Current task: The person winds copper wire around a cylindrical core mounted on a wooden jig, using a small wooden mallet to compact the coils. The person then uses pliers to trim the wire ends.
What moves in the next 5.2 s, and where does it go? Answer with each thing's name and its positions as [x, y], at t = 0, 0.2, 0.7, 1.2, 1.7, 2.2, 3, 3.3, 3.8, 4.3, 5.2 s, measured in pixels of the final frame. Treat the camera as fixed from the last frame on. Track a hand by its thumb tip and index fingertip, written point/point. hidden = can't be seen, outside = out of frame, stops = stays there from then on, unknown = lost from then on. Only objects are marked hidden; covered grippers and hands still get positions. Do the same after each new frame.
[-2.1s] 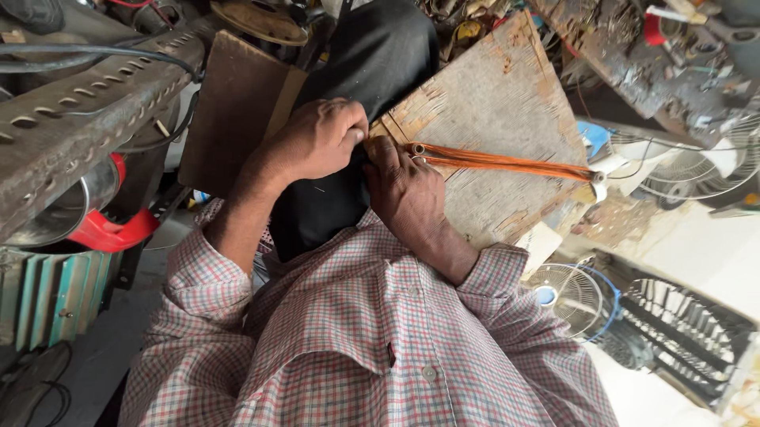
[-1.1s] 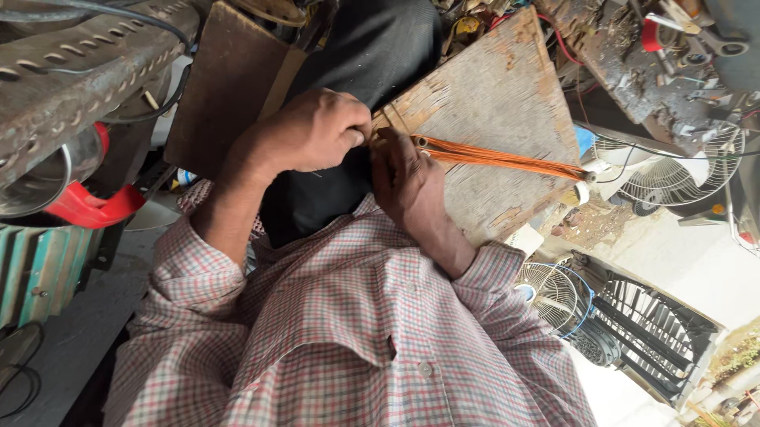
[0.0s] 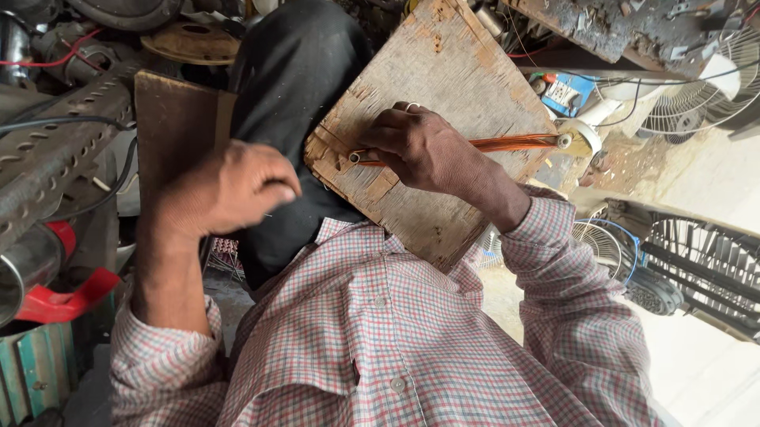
plywood winding jig with copper coil: [433, 125] [435, 125] [434, 132] [438, 134] [439, 132] [437, 130] [434, 138] [425, 140] [431, 140] [448, 134] [441, 137]
left hand: [289, 188]/[289, 187] [312, 209]/[307, 219] [325, 222]/[323, 230] [350, 162]/[345, 130] [349, 146]/[344, 153] [342, 143]/[336, 142] [342, 142]/[340, 135] [345, 137]/[338, 135] [335, 136]/[338, 123] [354, 131]/[354, 126] [332, 152]/[329, 136]
right hand: [366, 158]/[359, 137] [370, 163]/[361, 147] [377, 162]/[375, 147] [383, 160]/[375, 142] [375, 161]/[371, 144] [364, 153]/[368, 144] [369, 145]/[372, 127] [366, 141]/[369, 128] [356, 145]/[366, 130] [370, 142]/[375, 129] [378, 136]/[370, 129]

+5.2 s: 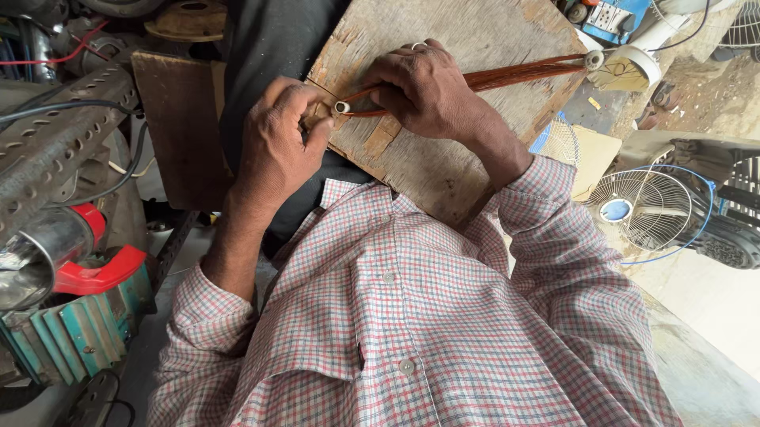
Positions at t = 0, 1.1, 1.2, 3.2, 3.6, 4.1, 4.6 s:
plywood winding jig with copper coil: [445, 85] [445, 90] [444, 87] [440, 88] [463, 102] [440, 84] [444, 77]
scissors with gray-purple handles: hidden hidden hidden outside outside outside [241, 114]
left hand: [326, 118]/[319, 100] [318, 174]/[314, 184] [311, 177]/[297, 143] outside outside outside [245, 120]/[247, 99]
right hand: [374, 94]/[365, 87] [351, 105]/[361, 101] [352, 105]/[360, 98] [346, 113]/[348, 93] [338, 111]/[334, 57] [336, 109]/[356, 86] [338, 97]/[347, 87]

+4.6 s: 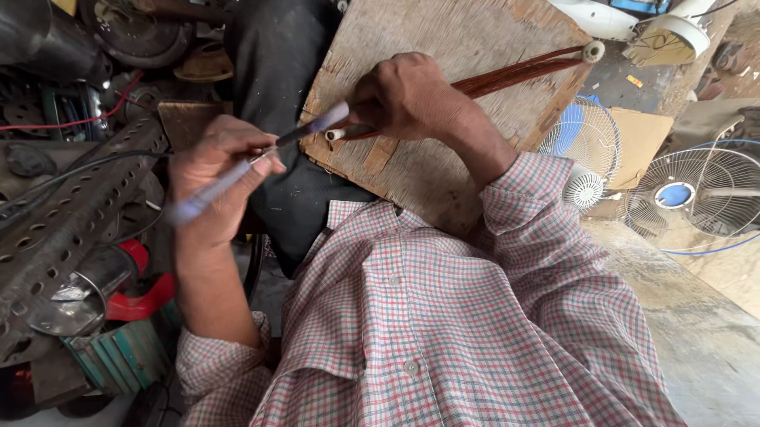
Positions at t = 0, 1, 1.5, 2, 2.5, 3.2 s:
plywood winding jig with copper coil: [449, 89] [441, 101] [446, 96] [448, 89] [448, 100] [440, 123]
scissors with gray-purple handles: [264, 154] [312, 155] [271, 186] [282, 159] [260, 180] [239, 182]
left hand: [268, 156]/[269, 139] [311, 162]/[319, 154] [255, 193]/[258, 183] [272, 178]/[269, 146] [261, 181]/[255, 165] [242, 209]/[234, 179]
right hand: [351, 119]/[359, 109] [364, 133]/[363, 105] [358, 114]/[363, 106] [369, 109]/[372, 101] [377, 122]/[369, 114] [372, 134]/[357, 130]

